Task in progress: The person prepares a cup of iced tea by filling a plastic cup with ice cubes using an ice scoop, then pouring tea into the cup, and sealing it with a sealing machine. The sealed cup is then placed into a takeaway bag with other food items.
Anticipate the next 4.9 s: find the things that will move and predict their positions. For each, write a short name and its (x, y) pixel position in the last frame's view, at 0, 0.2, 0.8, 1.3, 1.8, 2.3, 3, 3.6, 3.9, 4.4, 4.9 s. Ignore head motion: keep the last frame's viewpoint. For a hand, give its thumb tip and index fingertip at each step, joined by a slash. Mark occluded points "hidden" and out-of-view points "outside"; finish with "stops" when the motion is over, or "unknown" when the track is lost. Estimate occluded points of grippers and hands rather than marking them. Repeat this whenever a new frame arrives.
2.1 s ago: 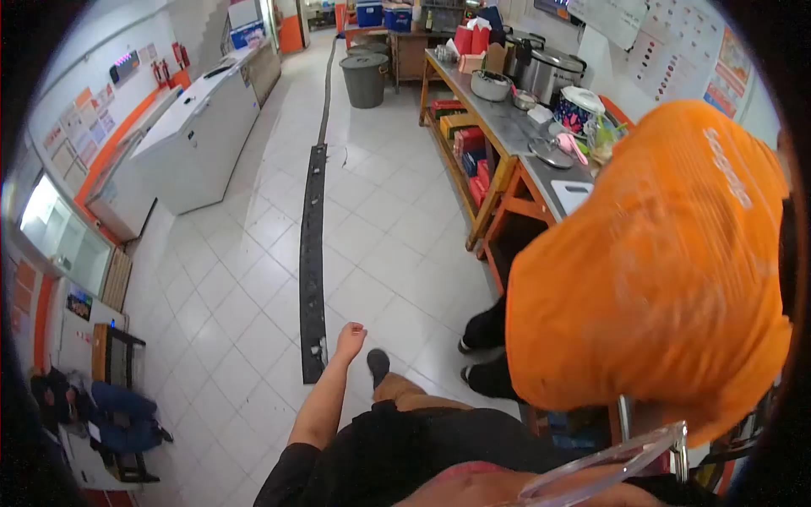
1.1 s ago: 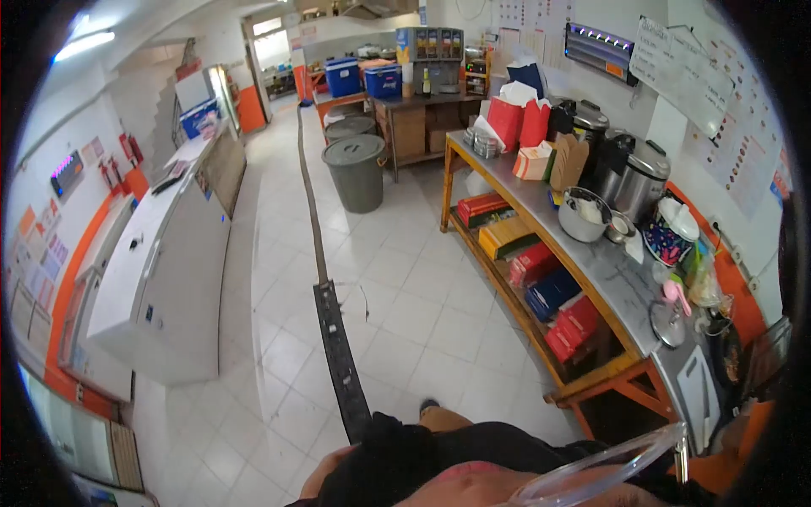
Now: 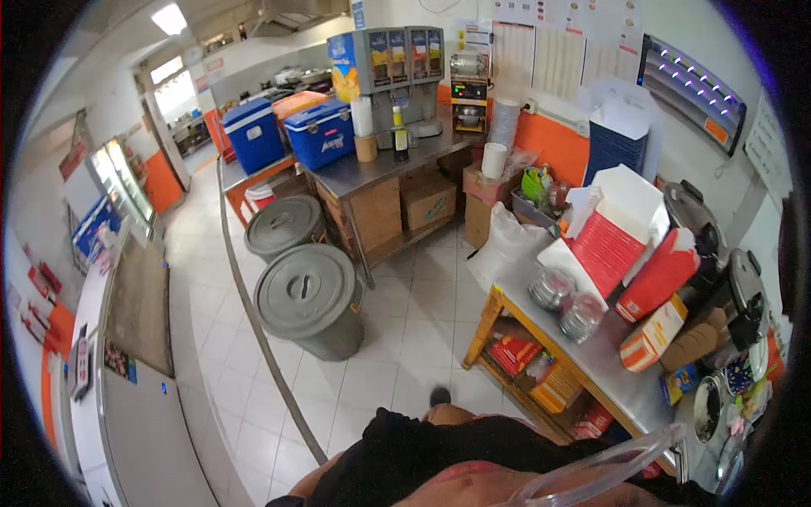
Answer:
clear plastic cup: hidden hidden (358, 97) (357, 100) (327, 108) (318, 128) (315, 129) (314, 128) (307, 127) (295, 127) (292, 121)
blue ice cooler's hinged lid: (317, 115) (317, 115) (317, 115) (317, 115) (317, 115) (300, 104) (295, 92) stops
metal ice scoop: hidden hidden hidden hidden hidden (307, 110) (318, 149) (314, 155) (307, 138) (313, 136) (298, 97)
left hand: (360, 427)/(357, 428) (366, 359)/(364, 362) (343, 243)/(345, 245) (340, 137)/(341, 134) (339, 118)/(321, 111) (323, 133)/(309, 124) (320, 131)/(307, 128) (320, 130)/(307, 126) (316, 128)/(302, 124) (301, 131)/(287, 124) (302, 121)/(285, 120)
right hand: (478, 427)/(480, 426) (473, 367)/(477, 368) (362, 108)/(360, 102) (365, 104)/(361, 103) (324, 102)/(320, 100) (301, 102)/(293, 101) (318, 140)/(318, 140) (316, 145)/(318, 144) (310, 129)/(313, 127) (315, 128)/(320, 129) (302, 94)/(304, 91)

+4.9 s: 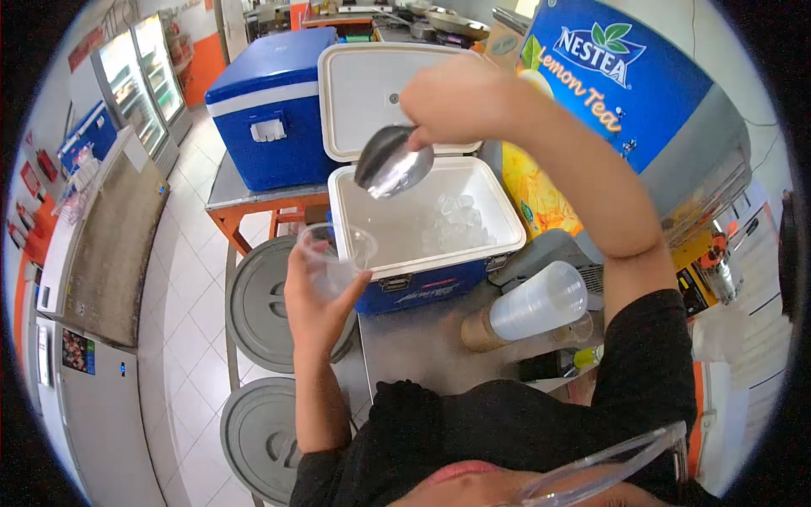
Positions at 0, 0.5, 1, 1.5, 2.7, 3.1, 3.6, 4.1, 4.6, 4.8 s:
clear plastic cup: (335, 260) (368, 311) (365, 313) (344, 304) (333, 315) (338, 312) (344, 317) (363, 265) (345, 224) (377, 171)
metal ice scoop: (394, 161) (378, 241) (389, 257) (400, 240) (371, 246) (375, 258) (400, 239) (412, 219) (424, 203) (457, 110)
left hand: (369, 277)/(315, 235) (392, 333)/(346, 288) (390, 336)/(344, 288) (366, 323)/(321, 282) (365, 335)/(309, 288) (370, 330)/(316, 290) (375, 336)/(321, 295) (390, 287)/(336, 243) (378, 242)/(320, 201) (400, 194)/(347, 151)
right hand: (414, 159)/(428, 138) (382, 232)/(388, 225) (389, 249)/(398, 236) (410, 227)/(422, 233) (381, 238)/(385, 231) (383, 253)/(395, 240) (416, 222)/(429, 227) (432, 180)/(447, 176) (450, 183)/(464, 205) (483, 113)/(494, 143)

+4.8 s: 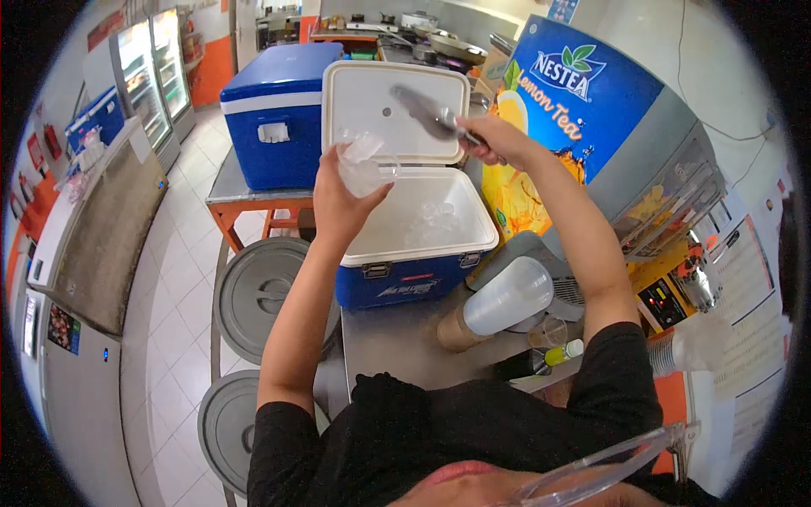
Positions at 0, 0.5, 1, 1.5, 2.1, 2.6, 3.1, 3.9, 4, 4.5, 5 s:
clear plastic cup: (366, 166) (392, 184) (357, 167) (358, 168) (364, 171) (376, 174) (355, 163) (351, 255) (360, 308) (413, 365) (455, 371)
blue ice cooler's hinged lid: (395, 112) (395, 112) (395, 112) (395, 112) (395, 112) (395, 112) (395, 112) (394, 149) (399, 173) (421, 212) (421, 212)
metal ice scoop: (430, 114) (426, 139) (386, 224) (396, 219) (411, 212) (410, 136) (380, 238) (380, 238) (380, 238) hidden hidden
left hand: (384, 186)/(343, 147) (392, 198)/(375, 154) (377, 174)/(338, 149) (374, 173)/(334, 151) (381, 179)/(344, 152) (390, 192)/(358, 156) (378, 174)/(331, 147) (380, 280)/(332, 226) (384, 340)/(342, 269) (418, 390)/(404, 336) (455, 394)/(440, 347)
right hand: (457, 122)/(466, 148) (446, 152)/(458, 173) (402, 215)/(412, 210) (367, 252)/(373, 243) (432, 207)/(443, 219) (438, 128)/(452, 126) (395, 116)/(401, 119) (422, 160)/(428, 129) (430, 196)/(431, 162) (560, 321)/(564, 314) (585, 340)/(586, 335)

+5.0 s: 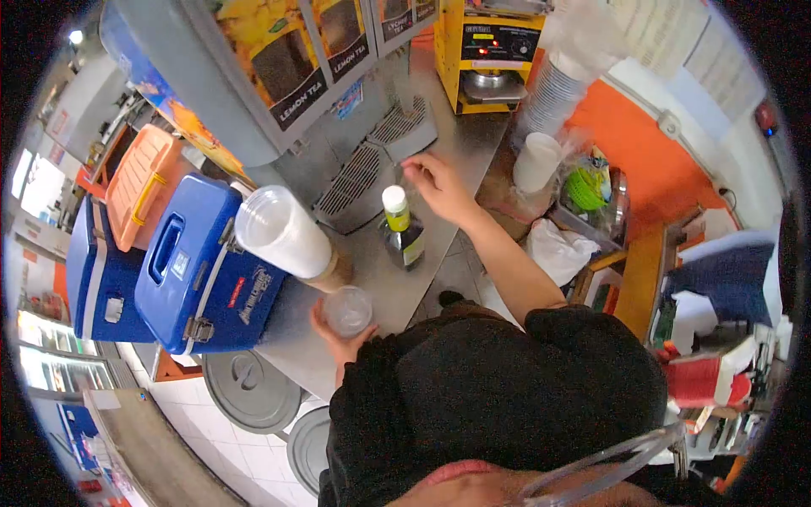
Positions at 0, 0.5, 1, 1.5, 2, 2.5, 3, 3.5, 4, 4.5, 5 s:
green syrup bottle: (402, 233) (402, 233) (424, 234) (430, 227) (410, 205) (413, 210) (413, 210) (406, 203) (418, 190) (430, 177) (440, 165)
white bottle cap: (394, 198) (394, 198) (411, 206) (402, 183) (440, 174) stops
clear measuring cup: (404, 94) (404, 94) (404, 94) (404, 94) (404, 94) (424, 76) (410, 238) (356, 321) (376, 301) (385, 305) (392, 304)
left hand: (371, 325)/(314, 310) (391, 291)/(369, 310) (417, 216)/(401, 213) (414, 204)/(397, 200) (414, 207)/(386, 208) (452, 243)/(441, 238) (440, 254)/(391, 243) (395, 328)/(332, 315) (405, 340)/(357, 285) (404, 344)/(370, 277) (410, 345)/(377, 274)
right hand: (410, 171)/(409, 164) (410, 71)/(419, 62) (427, 211)/(413, 202) (431, 189)/(417, 185) (440, 178)/(437, 162) (412, 91)/(418, 72) (436, 231)/(428, 177) (405, 236)/(411, 188) (449, 201)/(426, 136) (466, 167)/(439, 115) (472, 151)/(449, 106)

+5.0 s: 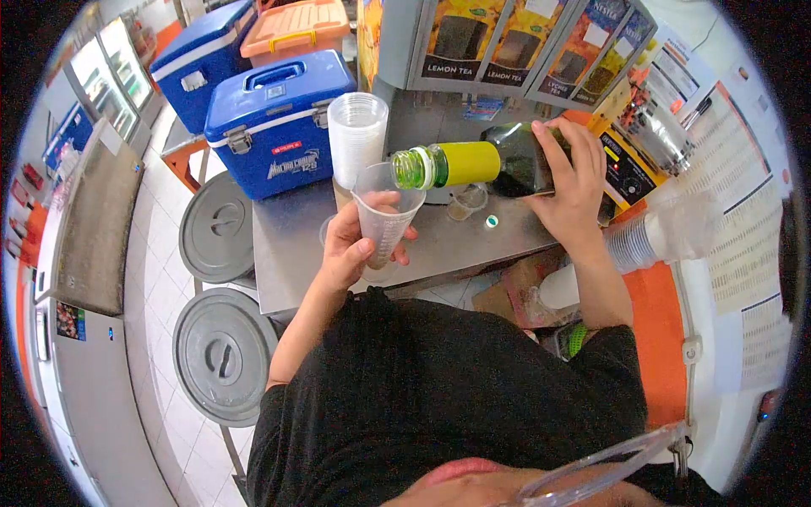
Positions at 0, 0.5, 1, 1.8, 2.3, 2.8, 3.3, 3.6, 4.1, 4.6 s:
green syrup bottle: (497, 162) (495, 158) (482, 164) (429, 213) stops
white bottle cap: (492, 222) (492, 222) (492, 222) (492, 222) (492, 221) (502, 205) (443, 174) stops
clear measuring cup: (385, 210) (386, 209) (371, 209) (321, 232) (322, 217) (327, 227) stops
left hand: (368, 245)/(394, 193) (366, 242)/(394, 192) (359, 248)/(377, 192) (310, 246)/(313, 220) (307, 227)/(319, 204) (304, 237)/(317, 216) (309, 232)/(324, 211) stops
right hand: (527, 185)/(531, 125) (528, 180)/(532, 120) (478, 211)/(500, 137) (411, 239)/(439, 198) (485, 220)/(494, 205) (494, 212)/(500, 199) (449, 184)/(450, 168) (450, 183)/(448, 167) (444, 186)/(439, 159) (449, 181)/(436, 166)

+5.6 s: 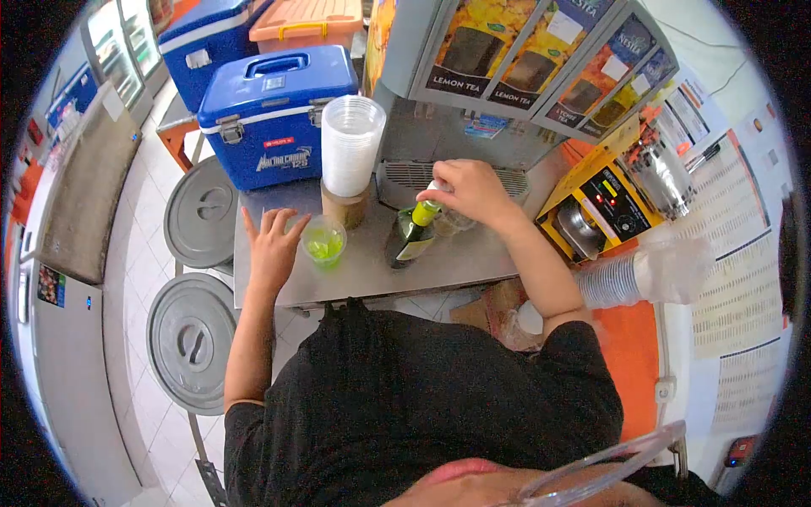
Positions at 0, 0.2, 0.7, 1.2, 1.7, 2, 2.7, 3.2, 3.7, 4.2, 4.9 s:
clear plastic cup: (324, 242) (324, 242) (324, 242) (324, 242) (324, 242) (324, 242) (324, 242) (329, 248) (310, 246) (345, 259) (354, 256)
green syrup bottle: (413, 233) (413, 233) (413, 233) (413, 233) (413, 233) (413, 233) (392, 196) stops
white bottle cap: (437, 189) (436, 189) (436, 192) (436, 192) (436, 192) (438, 191) (406, 150) stops
clear measuring cup: (312, 232) (312, 231) (312, 231) (310, 230) (314, 228) (312, 230) (308, 233) (374, 228) (546, 151) stops
left hand: (292, 236)/(306, 217) (294, 235)/(307, 216) (296, 236)/(307, 216) (295, 237)/(304, 215) (298, 237)/(307, 214) (299, 239)/(308, 216) (297, 248)/(296, 222) (351, 274)/(327, 233) (341, 255)/(307, 234) (380, 268)/(346, 239) (390, 272)/(359, 234)
right hand: (429, 196)/(450, 184) (435, 195)/(446, 181) (431, 203)/(430, 187) (476, 189)/(452, 167) (436, 200)/(434, 172) (421, 193)/(438, 160) (387, 221)/(418, 196) (375, 249)/(390, 210) (541, 147)/(555, 146) (539, 139)/(550, 137) (538, 139)/(548, 138)

